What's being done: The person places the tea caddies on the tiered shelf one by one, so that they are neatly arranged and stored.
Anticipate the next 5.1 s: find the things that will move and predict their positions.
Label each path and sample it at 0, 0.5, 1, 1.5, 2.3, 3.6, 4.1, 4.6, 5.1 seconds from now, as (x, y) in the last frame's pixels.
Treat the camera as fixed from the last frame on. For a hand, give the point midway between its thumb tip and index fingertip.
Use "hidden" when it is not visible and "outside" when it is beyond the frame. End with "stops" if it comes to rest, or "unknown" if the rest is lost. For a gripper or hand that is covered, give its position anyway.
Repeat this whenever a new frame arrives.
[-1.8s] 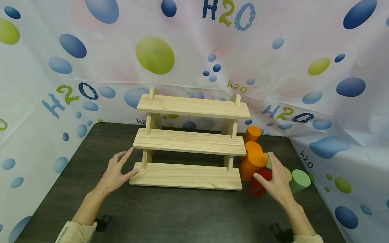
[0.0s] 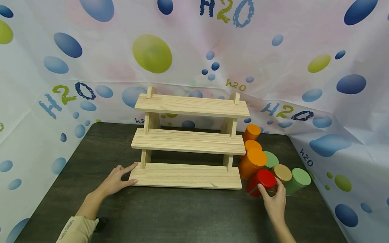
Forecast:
red tea caddy: (260, 183) (261, 183) (251, 177) (226, 171) (194, 163) (157, 163) (153, 163) stops
right hand: (267, 181) (269, 180) (258, 175) (231, 168) (196, 159) (158, 157) (153, 158) stops

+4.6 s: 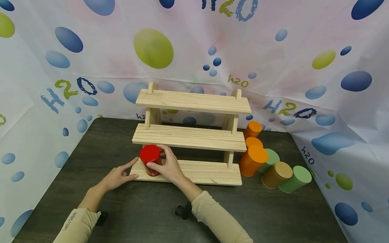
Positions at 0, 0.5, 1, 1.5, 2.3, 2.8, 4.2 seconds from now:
right hand: (151, 155) (152, 156) (164, 156) (184, 157) (211, 158) (227, 159) (287, 177)

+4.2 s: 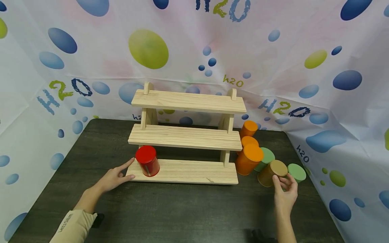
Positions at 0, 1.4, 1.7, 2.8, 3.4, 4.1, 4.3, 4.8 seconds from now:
gold tea caddy: (272, 173) (271, 174) (269, 175) (251, 172) (229, 169) (203, 164) (195, 163) (181, 160)
right hand: (282, 175) (279, 171) (277, 172) (259, 167) (235, 163) (206, 158) (198, 156) (182, 154)

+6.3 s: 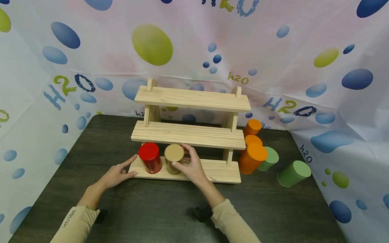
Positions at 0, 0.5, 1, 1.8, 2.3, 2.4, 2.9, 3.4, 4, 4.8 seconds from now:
right hand: (176, 154) (188, 158) (207, 160) (249, 167) (283, 169) (290, 170) (309, 173) (306, 171) (305, 170) (303, 169)

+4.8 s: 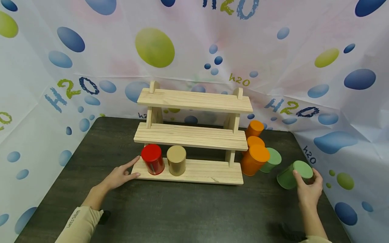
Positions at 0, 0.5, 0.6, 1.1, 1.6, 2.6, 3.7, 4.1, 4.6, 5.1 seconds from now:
light green tea caddy: (294, 175) (288, 172) (285, 172) (267, 170) (250, 164) (221, 161) (208, 159) (205, 160) (201, 161) (200, 162)
right hand: (306, 170) (299, 168) (296, 168) (277, 163) (257, 157) (224, 155) (211, 152) (207, 152) (203, 154) (201, 156)

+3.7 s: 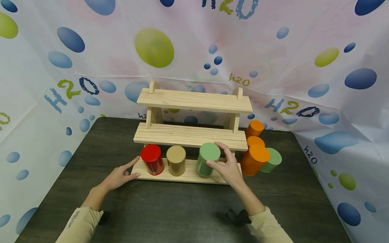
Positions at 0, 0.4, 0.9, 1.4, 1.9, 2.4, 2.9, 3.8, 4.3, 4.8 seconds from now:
light green tea caddy: (208, 159) (204, 160) (201, 161) stops
right hand: (211, 152) (207, 153) (203, 155) (200, 156) (200, 157) (201, 157) (202, 157) (232, 162) (258, 161) (265, 158)

